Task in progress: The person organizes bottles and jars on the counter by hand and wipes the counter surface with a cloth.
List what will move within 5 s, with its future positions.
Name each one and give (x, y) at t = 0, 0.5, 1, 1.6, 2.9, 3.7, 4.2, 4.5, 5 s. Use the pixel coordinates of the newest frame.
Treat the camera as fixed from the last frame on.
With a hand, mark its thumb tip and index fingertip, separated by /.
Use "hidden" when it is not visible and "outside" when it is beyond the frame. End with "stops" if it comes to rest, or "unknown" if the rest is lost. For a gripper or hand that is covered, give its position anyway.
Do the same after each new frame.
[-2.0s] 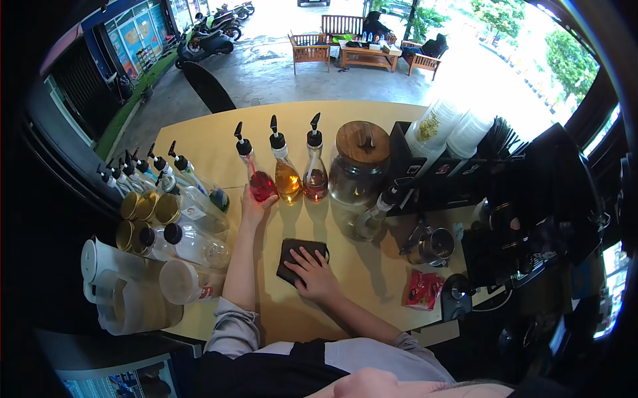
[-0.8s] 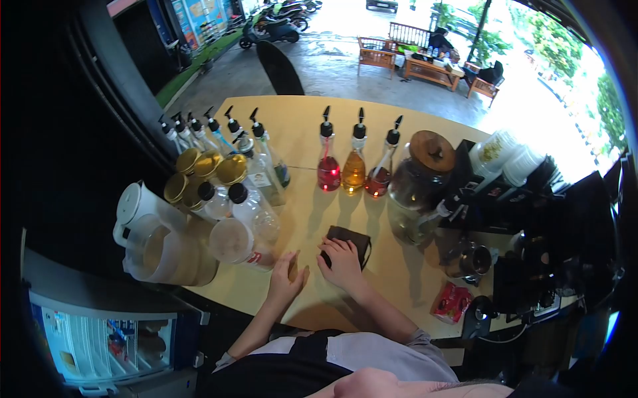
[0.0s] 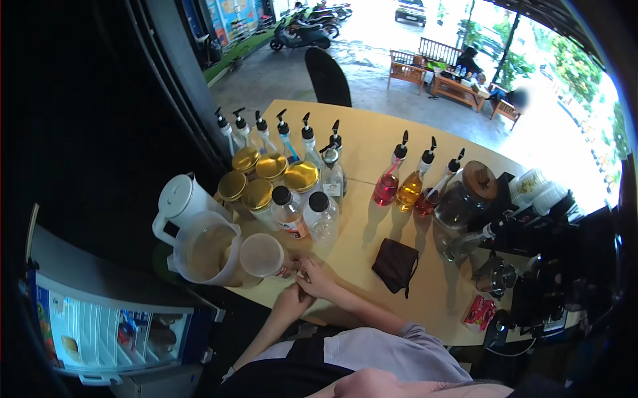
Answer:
clear plastic bottle with black cap: (322, 219) (322, 219) (322, 218) (342, 214) (422, 219) stops
clear glass bottle with white label: (333, 179) (333, 179) (330, 179) (380, 200) (449, 234) stops
green syrup pump bottle: (335, 145) (335, 145) (335, 145) (335, 145) (335, 145) (335, 145) (345, 201) (337, 229) (322, 249)
left hand: (311, 290)/(303, 285) (345, 266)/(341, 251) (338, 245)/(305, 225) (358, 231)/(330, 210) (414, 243)/(403, 212) (338, 250)/(322, 229) (342, 244)/(323, 222) (342, 244)/(313, 223) (335, 254)/(318, 240)
right hand: (296, 274)/(295, 255) (356, 223)/(356, 211) (330, 203)/(341, 180) (366, 221)/(386, 201) (414, 259)/(452, 248) (324, 183)/(349, 157) (334, 211)/(350, 187) (331, 243)/(340, 217) (327, 265)/(321, 238)

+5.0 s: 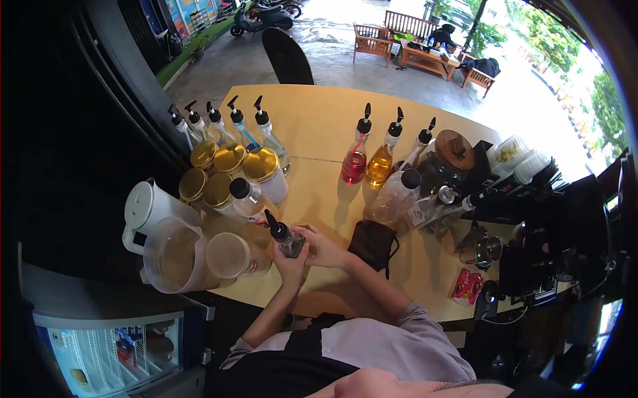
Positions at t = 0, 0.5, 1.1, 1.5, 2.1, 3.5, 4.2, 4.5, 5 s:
green syrup pump bottle: (289, 241) (287, 244) (283, 242) (280, 238) (279, 236) (276, 234) stops
clear syrup pump bottle: (275, 148) (275, 148) (274, 146) (281, 148) (308, 174) (313, 249) (307, 250) (307, 256) (307, 251)
blue syrup pump bottle: (247, 137) (247, 137) (247, 137) (247, 137) (247, 137) (247, 137) (247, 137) (248, 137) (280, 148)
left hand: (307, 242)/(287, 229) (305, 243)/(285, 233) (301, 241)/(280, 228) (299, 239)/(279, 227) (299, 236)/(278, 226) (329, 254)/(297, 232) (323, 256)/(299, 239) (321, 264)/(299, 247) (323, 256)/(272, 235)
right hand: (299, 255)/(289, 228) (293, 175)/(295, 148) (280, 170)/(281, 139) (284, 170)/(291, 143) (308, 191)/(317, 164) (330, 257)/(315, 235) (249, 143)/(247, 122) (248, 149)/(245, 131) (272, 149)/(278, 129)

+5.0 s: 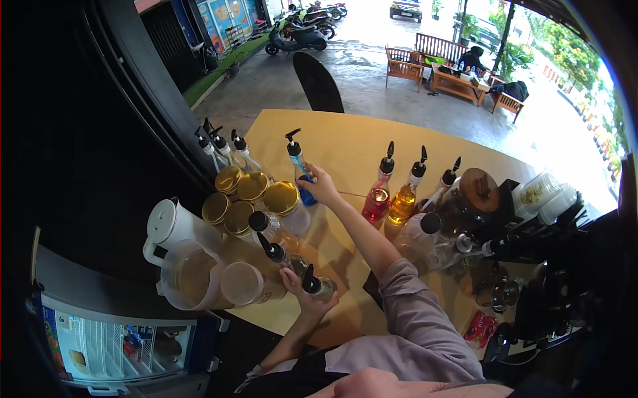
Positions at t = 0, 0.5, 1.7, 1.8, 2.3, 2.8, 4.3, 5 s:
dark brown cloth: (372, 286) (372, 286) (390, 284) (384, 282) (355, 233) (345, 191) (348, 220) (338, 200)
clear syrup pump bottle: (320, 288) (317, 286) (319, 302) (318, 301) (318, 298) (315, 295) (352, 270) (355, 271)
blue syrup pump bottle: (304, 180) (327, 224) (319, 241) stops
left hand: (337, 292)/(288, 267) (335, 290)/(295, 264) (310, 319)/(289, 275) (312, 320)/(277, 285) (317, 309)/(308, 280) (325, 297)/(319, 288) (364, 272)/(364, 265) (367, 274)/(365, 265)
right hand: (296, 181)/(303, 161) (323, 227)/(329, 203) (368, 294)/(376, 274) (362, 295)/(370, 273) (345, 247)/(340, 228) (333, 199)/(332, 183) (338, 234)/(331, 218) (327, 213)/(320, 198)

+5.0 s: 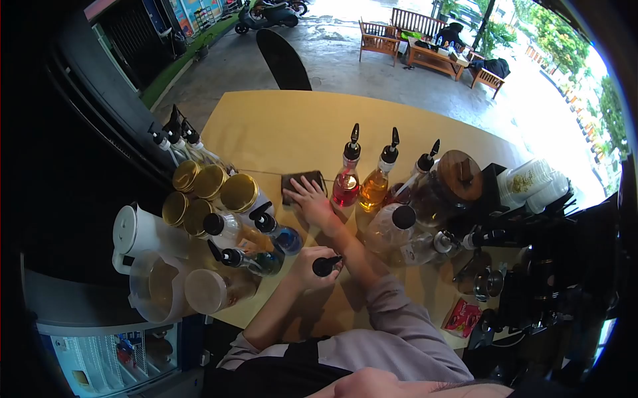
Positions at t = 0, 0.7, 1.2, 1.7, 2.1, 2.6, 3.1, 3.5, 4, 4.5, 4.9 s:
dark brown cloth: (303, 188) (289, 177) (280, 171) (271, 174) (259, 171) (259, 171) (291, 179) (320, 222) (303, 175) (315, 210) (316, 215)
clear syrup pump bottle: (324, 268) (325, 269) (319, 273) (316, 275) (312, 280) (311, 279) (312, 273) (314, 273) (317, 278) (315, 274) (312, 285)
left hand: (336, 271)/(335, 260) (335, 272)/(334, 262) (334, 277)/(332, 265) (331, 276)/(330, 264) (329, 278)/(327, 266) (329, 278)/(326, 266) (326, 275)/(326, 266) (327, 274)/(326, 266) (325, 280)/(325, 270) (328, 278)/(324, 268) (323, 286)/(322, 277)
right hand: (293, 202)/(285, 186) (279, 190)/(271, 177) (272, 183)/(263, 172) (273, 187)/(257, 181) (258, 189)/(243, 182) (253, 188)/(242, 180) (289, 196)/(274, 180) (311, 239)/(303, 223) (290, 184)/(286, 166) (303, 223)/(298, 203) (306, 228)/(299, 209)

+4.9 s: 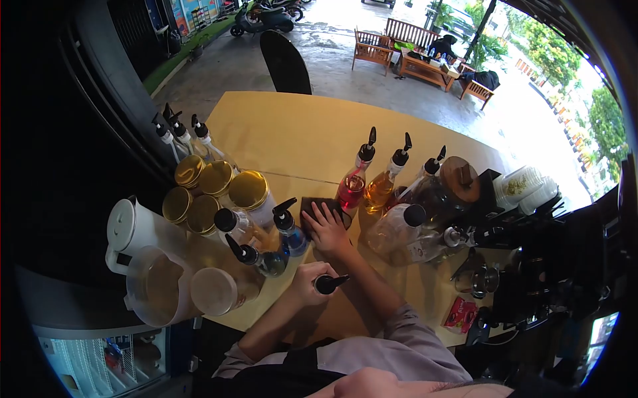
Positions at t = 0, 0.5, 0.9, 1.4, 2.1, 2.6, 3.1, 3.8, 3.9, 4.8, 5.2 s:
dark brown cloth: (321, 216) (280, 172) (264, 161) (309, 184) (288, 172) (262, 161) (311, 185) (342, 257) (334, 244) (336, 272) (364, 306)
clear syrup pump bottle: (323, 284) (324, 287) (324, 290) (323, 285) (325, 288) (326, 292) (319, 288) (305, 299) stops
left hand: (335, 285)/(332, 275) (333, 285)/(333, 278) (337, 287)/(333, 277) (336, 288)/(333, 278) (333, 291)/(335, 278) (333, 294)/(332, 277) (329, 293)/(329, 282) (320, 302)/(318, 297) (320, 301)/(319, 295) (321, 301)/(318, 292) (317, 296)/(316, 290)
right hand: (310, 229)/(304, 210) (277, 188)/(263, 181) (252, 179)/(246, 168) (292, 195)/(299, 174) (281, 187)/(273, 175) (254, 181)/(247, 170) (299, 191)/(300, 172) (330, 256)/(331, 237) (323, 242)/(322, 223) (314, 271)/(319, 250) (349, 299)/(349, 281)

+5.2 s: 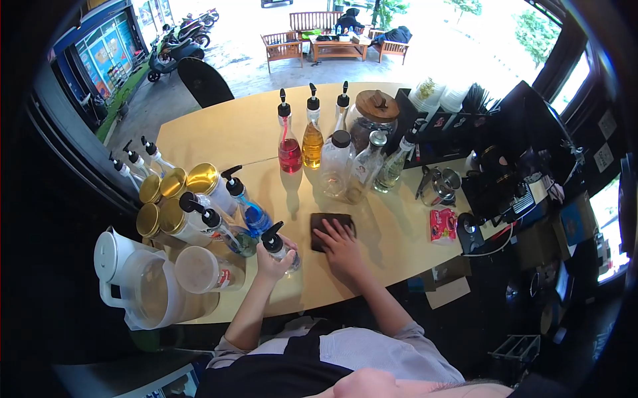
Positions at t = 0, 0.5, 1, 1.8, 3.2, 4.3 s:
dark brown cloth: (332, 232) (349, 236) (349, 236) (349, 236) (349, 236) hidden
clear syrup pump bottle: (282, 256) (291, 245) (297, 231) (279, 251) (274, 240) (267, 220)
blue syrup pump bottle: (252, 213) (252, 213) (252, 213) (250, 211) (239, 168) (203, 163)
left hand: (291, 248)/(288, 243) (300, 236)/(296, 234) (304, 220)/(302, 219) (282, 241)/(276, 237) (283, 231)/(276, 228) (279, 214)/(271, 213)
right hand: (324, 244)/(317, 228) (298, 276)/(300, 234) (299, 251)/(305, 209) (251, 230)/(251, 193) (240, 185)/(242, 157) (209, 173)/(203, 153)

